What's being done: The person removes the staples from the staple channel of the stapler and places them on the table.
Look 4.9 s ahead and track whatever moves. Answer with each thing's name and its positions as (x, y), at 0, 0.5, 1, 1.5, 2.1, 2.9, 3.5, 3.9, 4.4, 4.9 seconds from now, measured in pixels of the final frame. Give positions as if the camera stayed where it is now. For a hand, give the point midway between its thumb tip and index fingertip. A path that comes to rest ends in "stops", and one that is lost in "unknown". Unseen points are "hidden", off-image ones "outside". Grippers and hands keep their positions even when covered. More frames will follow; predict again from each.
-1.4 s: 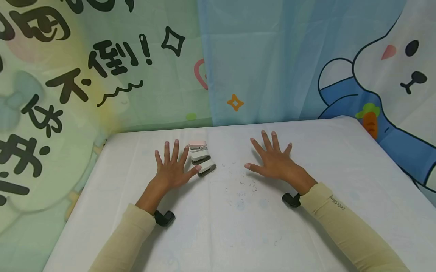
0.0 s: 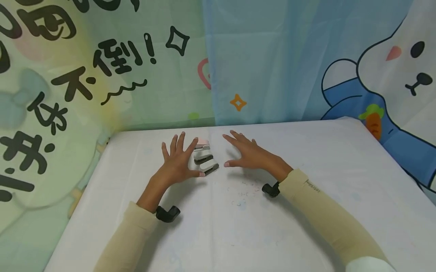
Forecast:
white and gray mini stapler: (210, 168) (211, 167) (209, 167) (218, 170) (222, 173) (224, 176) (231, 175) (223, 177) (219, 177) (218, 176)
left hand: (210, 156) (216, 163) (218, 170) (226, 170) (229, 176) stops
right hand: (232, 150) (221, 161) (220, 165) (229, 171) (229, 173) (237, 170) (248, 171) (234, 172) (232, 177) (230, 176)

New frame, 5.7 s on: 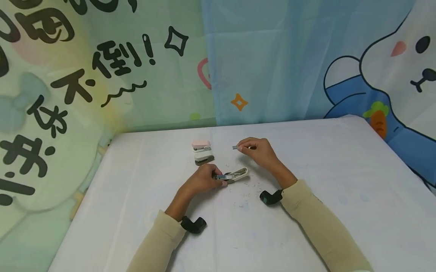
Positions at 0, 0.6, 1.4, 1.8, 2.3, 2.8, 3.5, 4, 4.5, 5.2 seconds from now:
white and gray mini stapler: (232, 176) (233, 176) (233, 178) (234, 177) (231, 177) (233, 162) (258, 147) (267, 146) (261, 149) (252, 145)
left hand: (232, 179) (232, 180) (233, 180) (233, 179) (233, 179) (239, 165) (260, 151) (268, 150) (266, 145) (238, 145)
right hand: (246, 148) (248, 142) (250, 141) (248, 148) (248, 171) (252, 157) (278, 142) (287, 139) (268, 134) (239, 139)

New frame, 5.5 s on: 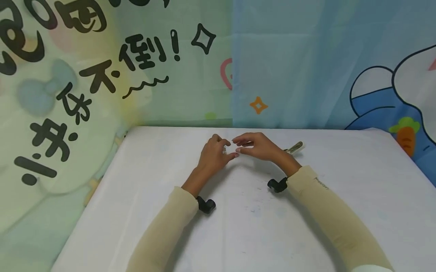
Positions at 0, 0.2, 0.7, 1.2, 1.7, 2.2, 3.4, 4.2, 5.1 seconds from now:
white and gray mini stapler: (220, 155) (220, 153) (214, 156) (219, 163) (226, 174) (233, 187) (243, 190) (234, 191) (234, 192)
left hand: (242, 150) (233, 151) (224, 160) (224, 166) (232, 177) (238, 190) (239, 193) stops
right hand: (244, 146) (235, 148) (222, 155) (224, 163) (230, 176) (236, 187) (265, 187) (246, 192) (245, 187)

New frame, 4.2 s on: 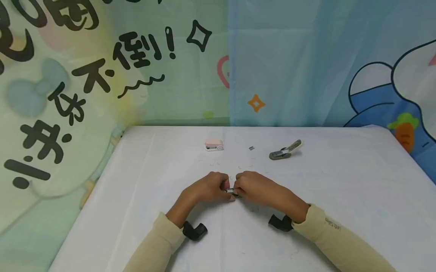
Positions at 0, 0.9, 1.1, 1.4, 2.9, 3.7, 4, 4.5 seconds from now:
white and gray mini stapler: (232, 191) (232, 192) (241, 191) (243, 189) (245, 192) (246, 188) (251, 186) (269, 179)
small strip of silver staples: hidden hidden (233, 177) (238, 160) (251, 163) stops
left hand: (237, 193) (238, 193) (238, 193) (238, 193) (239, 193) (241, 191) (243, 190) (260, 182)
right hand: (244, 191) (243, 187) (245, 176) (250, 162) (262, 162) (262, 174) (266, 178) (283, 172)

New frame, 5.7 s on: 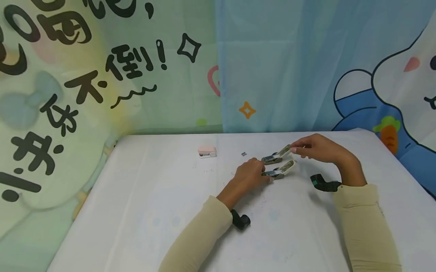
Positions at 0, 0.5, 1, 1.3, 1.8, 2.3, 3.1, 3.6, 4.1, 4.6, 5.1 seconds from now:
pink mini stapler: (207, 152) (207, 152) (207, 151) (208, 152) (209, 157) (211, 166) (215, 185) (216, 186) (222, 185) stops
left hand: (275, 174) (245, 146) (215, 151) (216, 154) (216, 159) (220, 167) (225, 185) (226, 187) stops
right hand: (296, 150) (255, 132) (222, 146) (218, 152) (219, 157) (222, 167) (223, 185) (226, 185) (234, 181) (244, 186) (233, 181)

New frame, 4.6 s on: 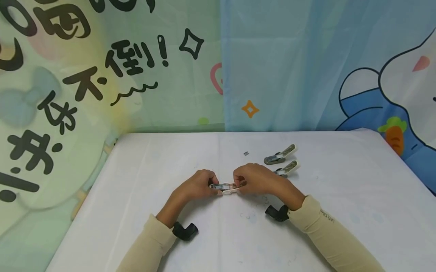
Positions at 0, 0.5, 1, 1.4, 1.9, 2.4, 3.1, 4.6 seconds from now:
pink mini stapler: (227, 187) (226, 187) (218, 188) (217, 188) (216, 187) (219, 188) (216, 187) (229, 188)
right hand: (247, 186) (236, 181) (230, 188) (228, 186) (228, 187) (231, 186) (227, 184) (250, 176)

